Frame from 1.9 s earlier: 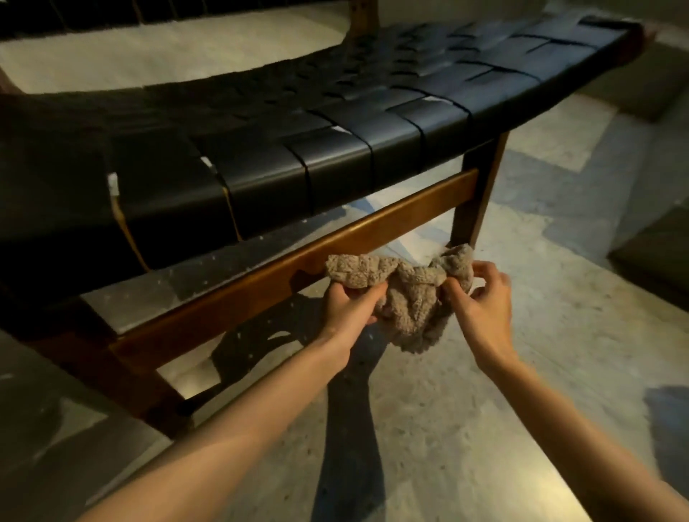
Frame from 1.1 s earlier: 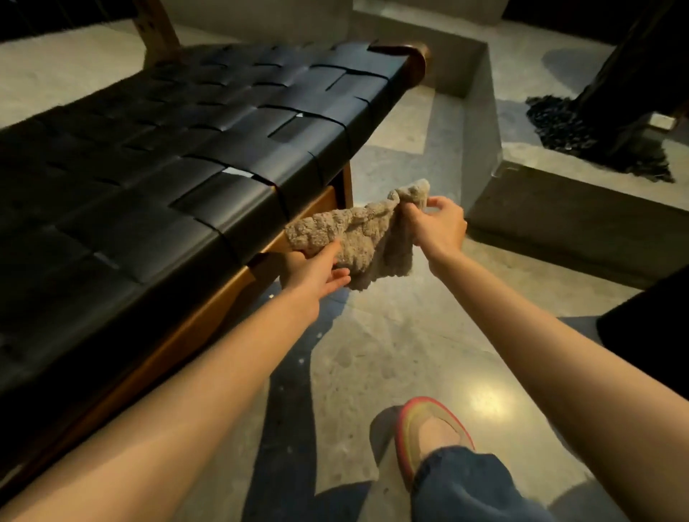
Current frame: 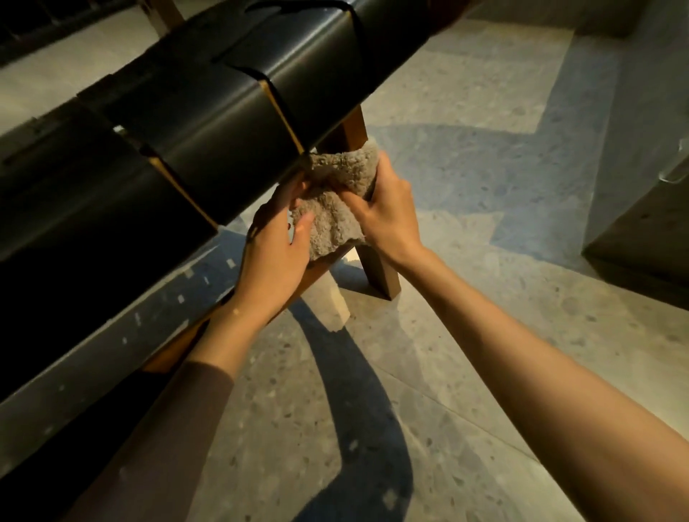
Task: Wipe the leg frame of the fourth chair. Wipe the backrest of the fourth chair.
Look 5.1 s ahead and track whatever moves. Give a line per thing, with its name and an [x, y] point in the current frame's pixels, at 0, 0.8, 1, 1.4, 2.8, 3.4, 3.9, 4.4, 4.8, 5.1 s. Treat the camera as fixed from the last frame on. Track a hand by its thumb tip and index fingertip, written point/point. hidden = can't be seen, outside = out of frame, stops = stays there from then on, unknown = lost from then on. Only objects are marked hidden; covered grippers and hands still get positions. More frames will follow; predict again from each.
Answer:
beige fluffy cleaning cloth: [334, 199] [345, 133] [347, 143] [367, 208] [375, 259] [378, 276] [406, 290] [531, 295] hidden hidden
left hand: [310, 205]/[306, 174] [332, 189]/[324, 149] [334, 182]/[326, 146] [392, 268]/[380, 202] [390, 276]/[363, 253] [397, 297]/[385, 274] [413, 310]/[401, 282] [541, 301]/[505, 262] unknown
right hand: [335, 186]/[351, 164] [352, 127]/[354, 85] [357, 135]/[356, 89] [404, 221]/[386, 190] [387, 238]/[369, 237] [392, 263]/[376, 250] [419, 277]/[411, 260] [557, 215]/[544, 216] unknown

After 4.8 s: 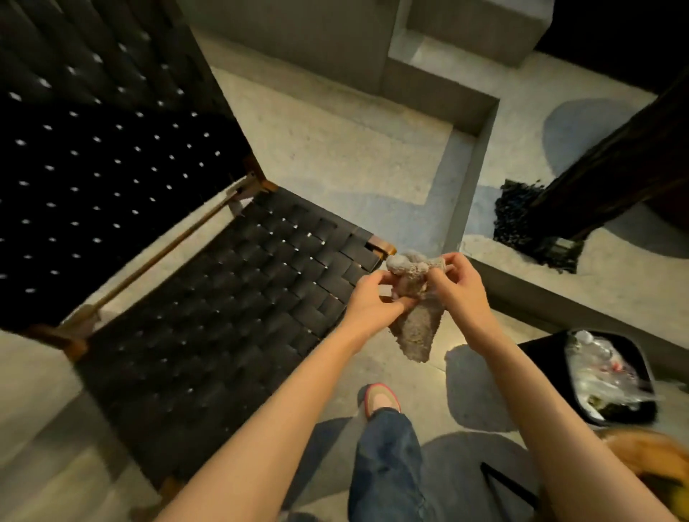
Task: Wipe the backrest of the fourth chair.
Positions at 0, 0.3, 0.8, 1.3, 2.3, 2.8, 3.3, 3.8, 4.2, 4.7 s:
beige fluffy cleaning cloth: [416, 299] [291, 330] outside outside outside outside outside outside outside [39, 281]
left hand: [414, 297]/[403, 280] [270, 320]/[246, 304] outside unknown
right hand: [427, 268]/[429, 270] [300, 248]/[309, 184] outside outside outside outside outside outside outside [39, 268]/[57, 273]

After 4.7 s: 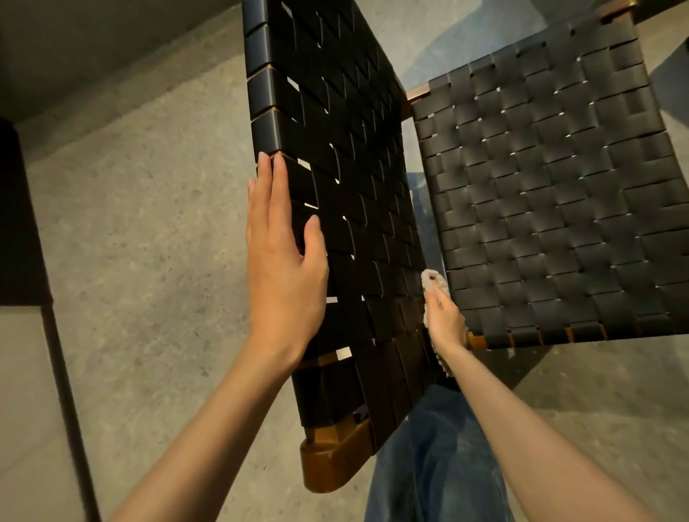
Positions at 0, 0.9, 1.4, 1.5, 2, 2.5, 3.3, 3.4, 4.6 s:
beige fluffy cleaning cloth: [434, 301] [420, 259] [327, 181] [338, 189] [412, 245] [305, 116] [396, 171] [369, 146] [310, 20]
left hand: [312, 214]/[273, 155] [296, 210]/[274, 157] [290, 208]/[272, 160] [291, 209]/[272, 160] [290, 210]/[273, 163] [261, 177]/[249, 129] [279, 51]/[252, 3] [278, 51]/[253, 2] [261, 45]/[259, 9]
right hand: [430, 290]/[423, 289] [417, 256]/[412, 259] [310, 190]/[304, 157] [330, 198]/[323, 167] [410, 243]/[406, 234] [285, 111]/[280, 83] [396, 166]/[392, 174] [366, 139]/[361, 133] [291, 16]/outside

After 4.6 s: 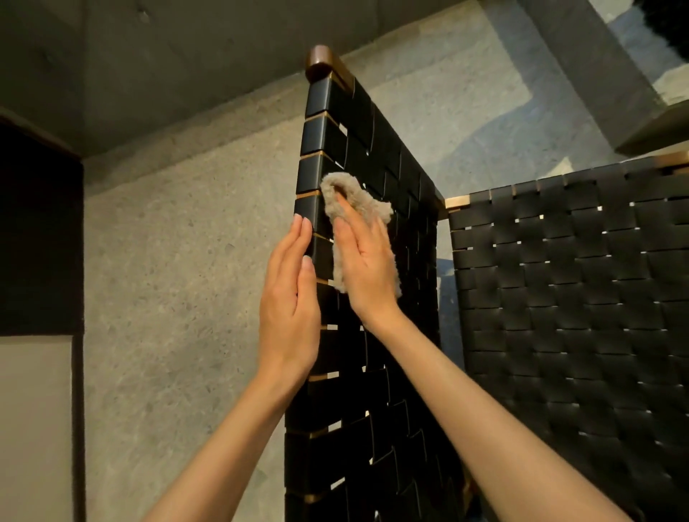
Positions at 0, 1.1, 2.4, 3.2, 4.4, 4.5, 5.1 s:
beige fluffy cleaning cloth: [357, 221] [420, 210] [423, 264] [431, 222] outside outside outside
left hand: [307, 258]/[309, 220] [332, 138]/[320, 89] [345, 152]/[336, 99] [360, 185]/[345, 134] outside outside outside
right hand: [340, 218]/[337, 186] [420, 207]/[415, 205] [420, 263]/[426, 258] [431, 204]/[434, 203] outside outside outside

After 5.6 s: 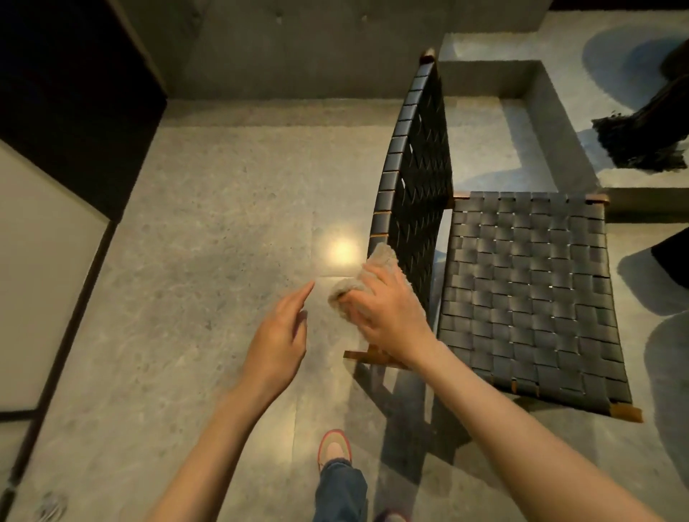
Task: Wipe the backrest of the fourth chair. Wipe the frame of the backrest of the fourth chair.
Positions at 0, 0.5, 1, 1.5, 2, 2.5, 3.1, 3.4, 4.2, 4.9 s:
beige fluffy cleaning cloth: [368, 282] [367, 279] [378, 216] [401, 134] [426, 82] [433, 73] [405, 150] [390, 228] [381, 301] [280, 278]
left hand: [306, 314]/[314, 281] [284, 292]/[293, 263] [313, 205]/[323, 183] [352, 84]/[369, 75] [403, 47]/[425, 40] [406, 31]/[427, 34] [407, 82]/[437, 82] [391, 151]/[422, 156] [357, 211]/[395, 215] [286, 264]/[291, 271]
right hand: [350, 306]/[348, 300] [364, 274]/[372, 256] [368, 211]/[373, 192] [395, 126]/[406, 108] [426, 69]/[441, 64] [417, 55]/[441, 58] [379, 136]/[415, 137] [362, 204]/[395, 214] [366, 281]/[400, 304] [294, 294]/[327, 278]

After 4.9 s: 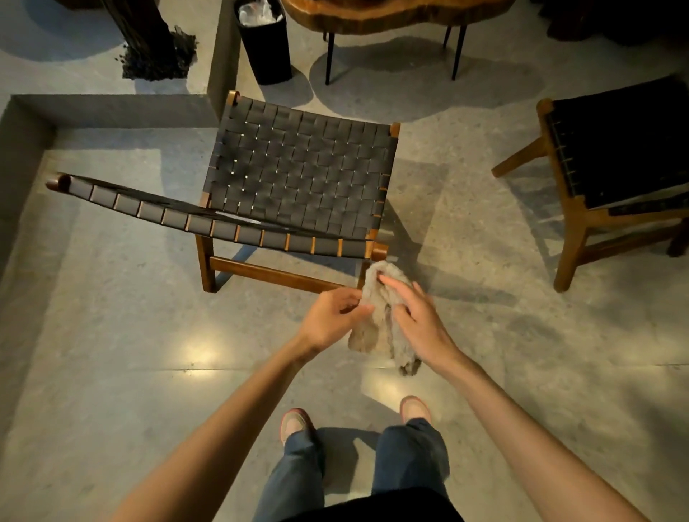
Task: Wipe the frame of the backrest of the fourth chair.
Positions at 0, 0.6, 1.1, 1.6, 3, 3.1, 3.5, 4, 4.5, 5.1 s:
beige fluffy cleaning cloth: [381, 314] [384, 265] [379, 255] [372, 258] [376, 260] [375, 260] [369, 268] [365, 264] [362, 280] [353, 316]
left hand: [373, 306]/[379, 302] [355, 276]/[355, 275] [361, 264]/[357, 264] [359, 262]/[359, 258] [366, 264]/[359, 249] [366, 262]/[362, 249] [365, 269]/[368, 268] [367, 274]/[366, 269] [364, 286]/[366, 284] [356, 324]/[358, 316]
right hand: [394, 301]/[377, 275] [414, 254]/[403, 242] [386, 250]/[386, 237] [384, 252]/[384, 253] [383, 265]/[387, 268] [381, 267]/[385, 268] [376, 267]/[377, 270] [376, 261]/[376, 253] [365, 277]/[361, 273] [359, 314]/[355, 306]

